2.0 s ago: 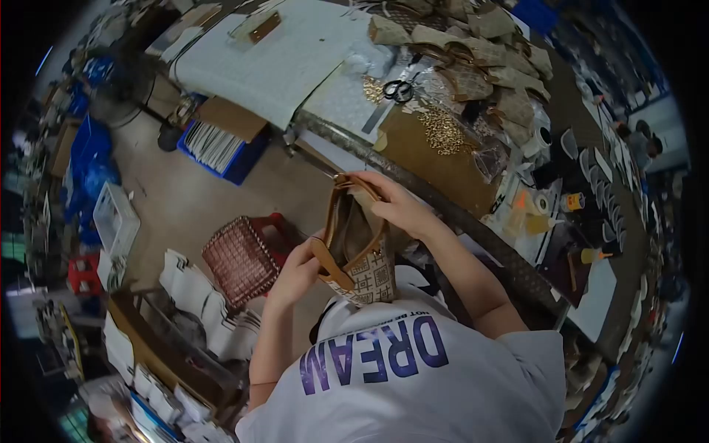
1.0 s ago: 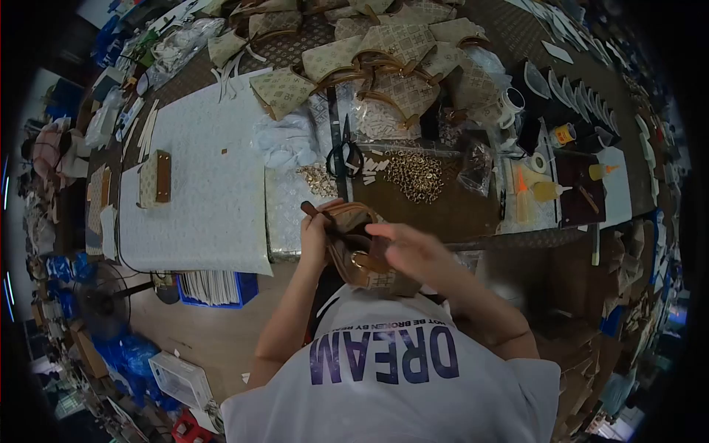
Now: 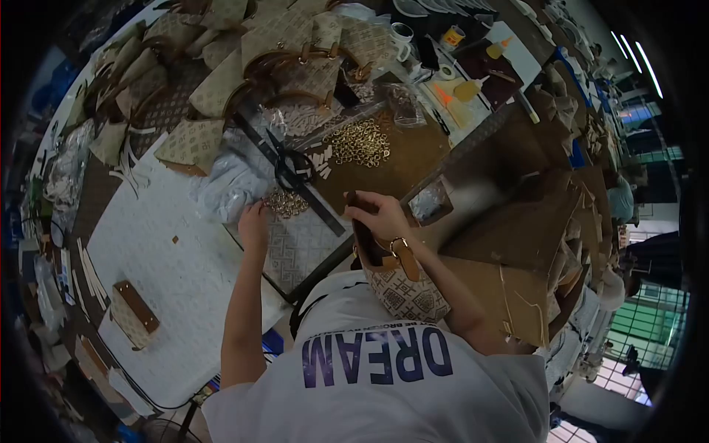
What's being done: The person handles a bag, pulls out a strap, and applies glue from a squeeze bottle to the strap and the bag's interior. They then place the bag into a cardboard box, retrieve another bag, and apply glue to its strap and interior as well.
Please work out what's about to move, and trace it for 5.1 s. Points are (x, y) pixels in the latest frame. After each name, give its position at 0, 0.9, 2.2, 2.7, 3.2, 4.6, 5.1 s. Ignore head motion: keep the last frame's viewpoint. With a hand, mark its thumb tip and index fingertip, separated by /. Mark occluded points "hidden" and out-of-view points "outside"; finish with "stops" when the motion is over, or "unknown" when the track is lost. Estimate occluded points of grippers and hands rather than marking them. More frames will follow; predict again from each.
beige monogram bag with tan trim: (399, 271) (402, 261) (410, 255) (392, 271) (381, 282) (334, 303) (322, 326)
left hand: (264, 208)/(261, 203) (386, 177)/(388, 166) (369, 173)/(380, 173) (347, 198)/(355, 193) (335, 219)/(343, 205) (286, 265)/(280, 264) (260, 307)/(257, 304)
right hand: (350, 211)/(352, 198) (366, 194)/(375, 185) (409, 188)/(397, 199) (380, 199)/(365, 205) (369, 206)/(355, 212) (283, 251)/(282, 241) (262, 291)/(257, 280)

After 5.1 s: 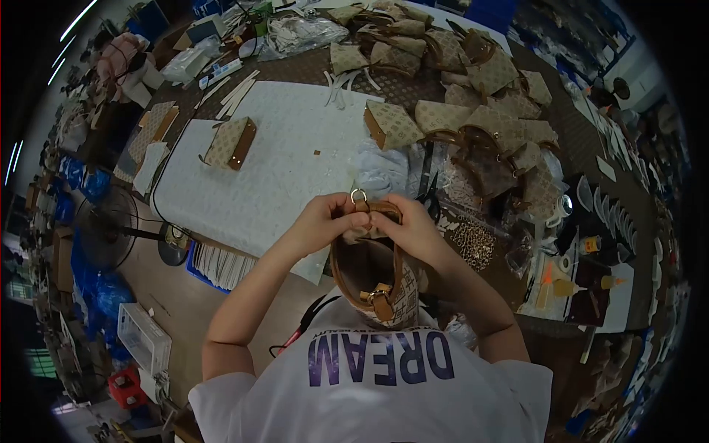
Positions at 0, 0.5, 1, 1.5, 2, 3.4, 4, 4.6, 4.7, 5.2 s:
beige monogram bag with tan trim: (374, 269) (372, 262) (369, 279) (454, 221) (463, 174) stops
beige monogram bag with tan trim: (229, 144) (229, 144) (229, 144) (229, 144) (229, 144) (238, 143) (384, 234) (448, 302) (446, 304) (419, 296)
left hand: (365, 217)/(360, 216) (326, 235)/(320, 227) (341, 227)/(334, 227) (274, 181)/(280, 181) (341, 92)/(345, 89) (226, 116)/(221, 120) (360, 187)/(358, 199) (393, 234)/(394, 228) (399, 231)/(398, 223) (397, 208)/(399, 208)
right hand: (371, 215)/(372, 210) (338, 240)/(343, 233) (340, 243)/(350, 236) (488, 219)/(486, 208) (492, 177)/(487, 183) (440, 165)/(438, 154) (384, 158)/(374, 153) (467, 248)/(468, 230) (463, 247)/(465, 230) (429, 229)/(433, 216)

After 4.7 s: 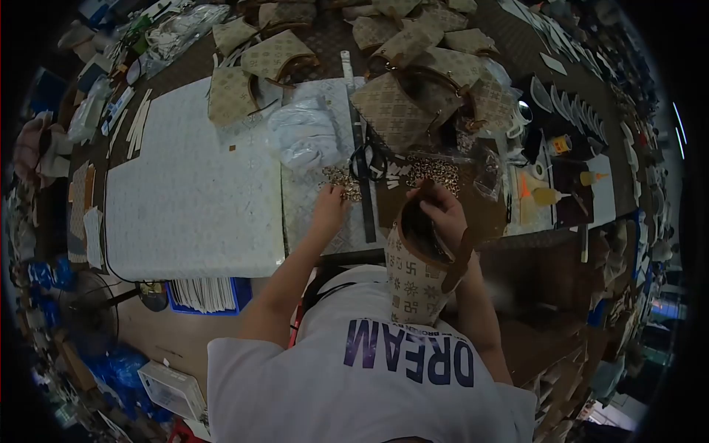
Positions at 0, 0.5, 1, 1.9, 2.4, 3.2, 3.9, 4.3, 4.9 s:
beige monogram bag with tan trim: (424, 264) (392, 265) (360, 263) (351, 257) (332, 278) (324, 289) (322, 295) (320, 287) (328, 277)
left hand: (347, 199)/(342, 191) (332, 181)/(335, 178) (296, 194)/(302, 183) (305, 240)/(294, 217) (268, 236)/(281, 237) (275, 261)/(281, 245) (262, 263)/(260, 253) (252, 257)/(251, 250) (281, 256)/(261, 269)
right hand: (423, 204)/(419, 182) (375, 199)/(374, 180) (315, 210)/(313, 197) (318, 227)/(305, 194) (298, 234)/(301, 238) (287, 241)/(294, 249) (273, 243)/(283, 249) (269, 261)/(272, 253) (277, 244)/(282, 235)

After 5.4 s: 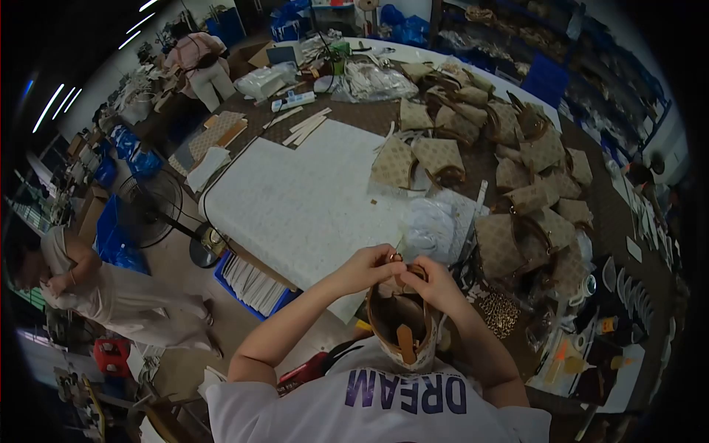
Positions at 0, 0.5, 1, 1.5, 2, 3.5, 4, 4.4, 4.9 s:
beige monogram bag with tan trim: (404, 323) (409, 323) (384, 305) (411, 320) (419, 315) (460, 373) (428, 327) (397, 314) (400, 316)
left hand: (401, 265)/(394, 269) (398, 274)/(393, 267) (391, 275)/(402, 264) (413, 281)/(423, 278) (440, 273)/(440, 272) (439, 295)/(441, 290) (221, 77)/(226, 77) (381, 240)/(386, 238) (403, 261)/(404, 250)
right hand: (402, 276)/(406, 272) (397, 283)/(406, 271) (456, 250)/(453, 228) (445, 294)/(439, 278) (452, 290)/(462, 283) (502, 341)/(505, 330) (430, 279)/(431, 270) (394, 258)/(394, 249) (402, 262)/(401, 262)

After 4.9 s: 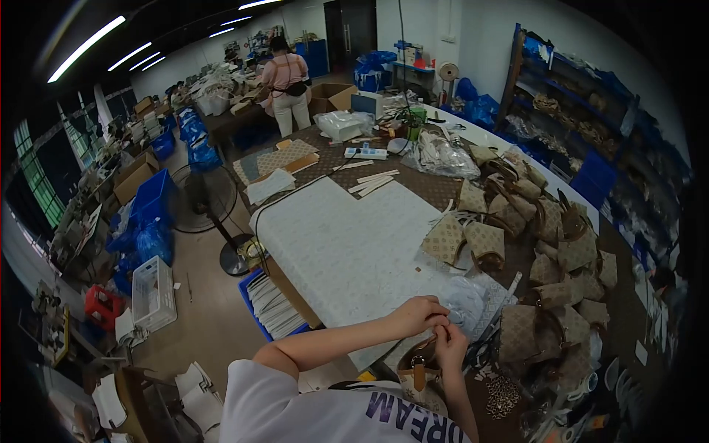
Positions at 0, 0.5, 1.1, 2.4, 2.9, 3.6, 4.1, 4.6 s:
beige monogram bag with tan trim: (424, 371) (444, 385) (459, 405) (463, 401) (460, 400) (454, 400) (450, 401) (449, 404)
left hand: (443, 324)/(445, 316) (464, 351)/(463, 345) (478, 368)/(478, 366) (493, 363)/(496, 366) (487, 363)/(494, 360) (481, 371)/(485, 362) (471, 378)/(474, 372) (476, 375)/(471, 371)
right hand: (439, 326)/(438, 326) (468, 348)/(484, 337) (493, 384)/(492, 377) (499, 373)/(502, 367) (496, 372)/(501, 363) (486, 376)/(490, 367) (483, 377)/(485, 371) (478, 380)/(482, 377)

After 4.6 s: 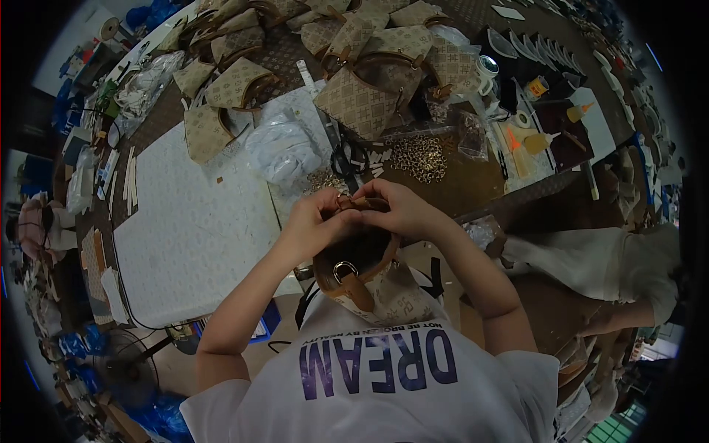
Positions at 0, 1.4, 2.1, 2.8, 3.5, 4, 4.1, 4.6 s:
beige monogram bag with tan trim: (357, 103) (376, 95) (409, 234) (518, 169) (527, 184) (542, 209) (525, 227) (514, 257)
beige monogram bag with tan trim: (368, 271) (460, 285) (448, 260) (532, 202) (547, 214) (538, 230) (515, 240) (489, 269)
beige lattice-print bag with tan trim: (397, 44) (397, 44) (397, 44) (396, 41) (435, 60) (490, 108) (493, 152) (475, 176)
left hand: (353, 214)/(342, 216) (409, 102)/(403, 81) (441, 168)/(434, 182) (404, 34)/(408, 43) (454, 71)/(440, 69) (508, 130)/(504, 125) (515, 174)/(513, 168) (487, 206)/(490, 202)
right hand: (358, 219)/(361, 205) (455, 264)/(465, 264) (431, 189)/(452, 192) (535, 172)/(540, 169) (548, 173)/(546, 178) (537, 168)/(541, 154) (512, 175)/(515, 158) (496, 206)/(498, 199)

